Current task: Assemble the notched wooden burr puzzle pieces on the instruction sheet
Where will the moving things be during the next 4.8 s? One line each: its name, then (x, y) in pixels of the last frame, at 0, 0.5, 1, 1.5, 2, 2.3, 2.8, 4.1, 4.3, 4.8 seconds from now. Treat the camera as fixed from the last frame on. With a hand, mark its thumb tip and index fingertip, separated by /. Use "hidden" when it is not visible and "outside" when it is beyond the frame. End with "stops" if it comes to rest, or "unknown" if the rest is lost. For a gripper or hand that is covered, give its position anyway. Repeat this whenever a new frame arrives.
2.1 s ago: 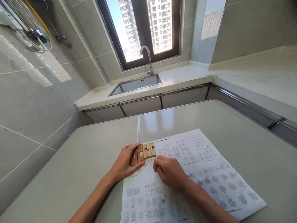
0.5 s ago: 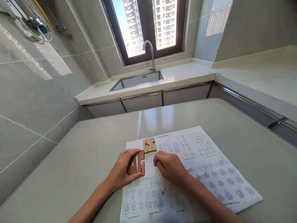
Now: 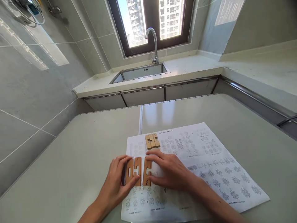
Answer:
dark wooden piece with closed slot: (129, 172) (126, 175) (121, 168) (138, 149) (140, 144) (139, 144) (139, 144) (150, 150) (151, 148) (149, 150)
dark wooden C-notched piece: (138, 172) (136, 172) (136, 172) (136, 172) (136, 172) (136, 172) (136, 172) (136, 172) (136, 172) (127, 171)
dark wooden piece with narrow notch: (147, 171) (148, 171) (154, 161) (150, 159) (151, 147) (151, 146) (148, 149) (149, 145) (150, 144) (148, 147)
left hand: (136, 174)/(132, 158) (128, 179)/(122, 166) (121, 175)/(120, 178) (135, 153)/(141, 156) (139, 151)/(141, 142) (139, 155)/(140, 141) (136, 155)/(137, 140) (138, 158)/(138, 151) (142, 166)/(133, 165) (131, 172)/(126, 179)
right hand: (150, 177)/(145, 161) (150, 186)/(144, 161) (151, 168)/(148, 146) (154, 150)/(155, 154) (159, 141)/(156, 141) (160, 142)/(158, 143) (151, 148)/(148, 158) (149, 151)/(145, 154) (151, 149)/(147, 154) (148, 152)/(145, 157)

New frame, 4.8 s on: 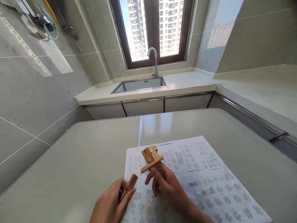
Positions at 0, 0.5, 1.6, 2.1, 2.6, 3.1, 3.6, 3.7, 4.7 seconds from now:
dark wooden piece with closed slot: (152, 164) (154, 163) (154, 162) (160, 157) (157, 158) (156, 160) (152, 166) (148, 171) (147, 175)
dark wooden C-notched piece: (129, 187) (125, 174) (124, 165) (148, 160) (150, 164) (152, 165) (155, 167) (158, 172) (156, 178)
dark wooden piece with narrow notch: (151, 160) (152, 159) (152, 158) (155, 154) (154, 153) (153, 155) (152, 159) (152, 163) (151, 174)
left hand: (133, 188)/(126, 196) (128, 176)/(126, 177) (124, 160)/(129, 166) (147, 157)/(148, 157) (149, 163)/(153, 162) (148, 162)/(153, 164) (147, 158)/(148, 163) (149, 159)/(151, 165) (149, 160)/(151, 176)
right hand: (152, 167)/(147, 172) (154, 164)/(150, 170) (153, 164)/(150, 170) (160, 159)/(154, 166) (158, 160)/(151, 166) (156, 164)/(150, 169) (154, 173)/(155, 184) (153, 177)/(152, 189) (147, 189)/(155, 207)

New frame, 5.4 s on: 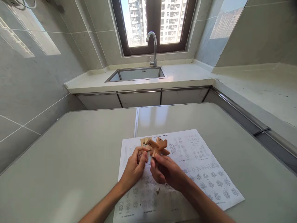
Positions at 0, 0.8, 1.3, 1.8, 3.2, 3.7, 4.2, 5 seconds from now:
dark wooden piece with closed slot: (158, 147) (192, 133) (193, 134) (194, 134) (194, 139) stops
dark wooden C-notched piece: (161, 146) (187, 133) (188, 134) (189, 134) (191, 139) stops
dark wooden piece with narrow notch: (156, 149) (185, 135) (185, 136) (186, 135) (187, 140) stops
light wooden notched bar: (143, 143) (143, 143) (143, 143) (143, 143) (143, 143) (145, 145) (146, 149) (139, 150)
light wooden notched bar: (147, 142) (147, 142) (147, 142) (147, 142) (147, 142) (147, 142) (151, 147) (128, 174)
light wooden notched bar: (150, 140) (150, 140) (150, 140) (150, 140) (150, 140) (150, 140) (154, 147) (150, 154)
left hand: (147, 153)/(148, 152) (150, 158)/(151, 157) (151, 159)/(152, 159) (151, 159)/(152, 160) (152, 159)/(153, 160) (153, 153)/(148, 138) (154, 155)/(150, 139) (148, 161)/(145, 141)
right hand: (155, 154)/(152, 168) (184, 131)/(182, 137) (185, 131)/(184, 136) (187, 130)/(187, 136) (174, 137)/(176, 142) (163, 143)/(165, 148) (157, 147)/(159, 152) (153, 159)/(156, 156)

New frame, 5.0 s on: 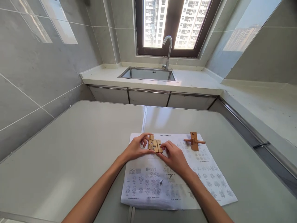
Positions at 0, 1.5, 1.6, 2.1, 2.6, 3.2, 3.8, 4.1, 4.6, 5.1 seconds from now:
light wooden notched bar: (160, 146) (161, 145) (161, 145) (159, 147) (161, 145) (161, 145) (161, 145) (160, 144) (151, 139) (153, 140)
left hand: (156, 153)/(153, 135) (161, 161)/(159, 142) (160, 153)/(159, 142) (155, 142)/(157, 143) (162, 158)/(159, 143) (161, 159)/(159, 143) (161, 160)/(159, 144) (161, 157)/(158, 143) (157, 144)/(152, 133) (159, 147)/(154, 133)
right hand: (159, 152)/(161, 150) (162, 148)/(160, 146) (162, 148)/(160, 145) (160, 149)/(158, 147) (162, 147)/(160, 145) (161, 146)/(160, 145) (161, 147)/(160, 146) (160, 146)/(160, 144) (157, 150)/(156, 145) (158, 151)/(158, 151)

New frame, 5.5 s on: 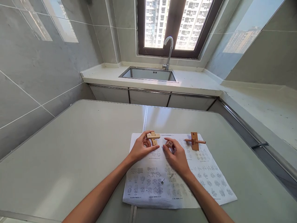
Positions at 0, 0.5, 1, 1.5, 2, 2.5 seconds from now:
light wooden notched bar: (154, 136) (156, 139) (157, 144) (156, 145) (156, 142) (157, 145)
light wooden notched bar: (169, 145) (167, 145) (164, 145) (161, 147) (160, 144) (161, 147)
light wooden notched bar: (154, 139) (156, 144) (159, 149) (159, 150) (157, 149) (158, 147)
left hand: (160, 147)/(155, 133) (161, 151)/(157, 136) (160, 151)/(161, 141) (161, 153)/(160, 142) (163, 157)/(161, 138) (162, 159)/(163, 137)
right hand: (165, 144)/(164, 140) (164, 144)/(164, 140) (163, 145)/(165, 143) (161, 148)/(163, 146) (162, 146)/(161, 142) (165, 144)/(165, 155)

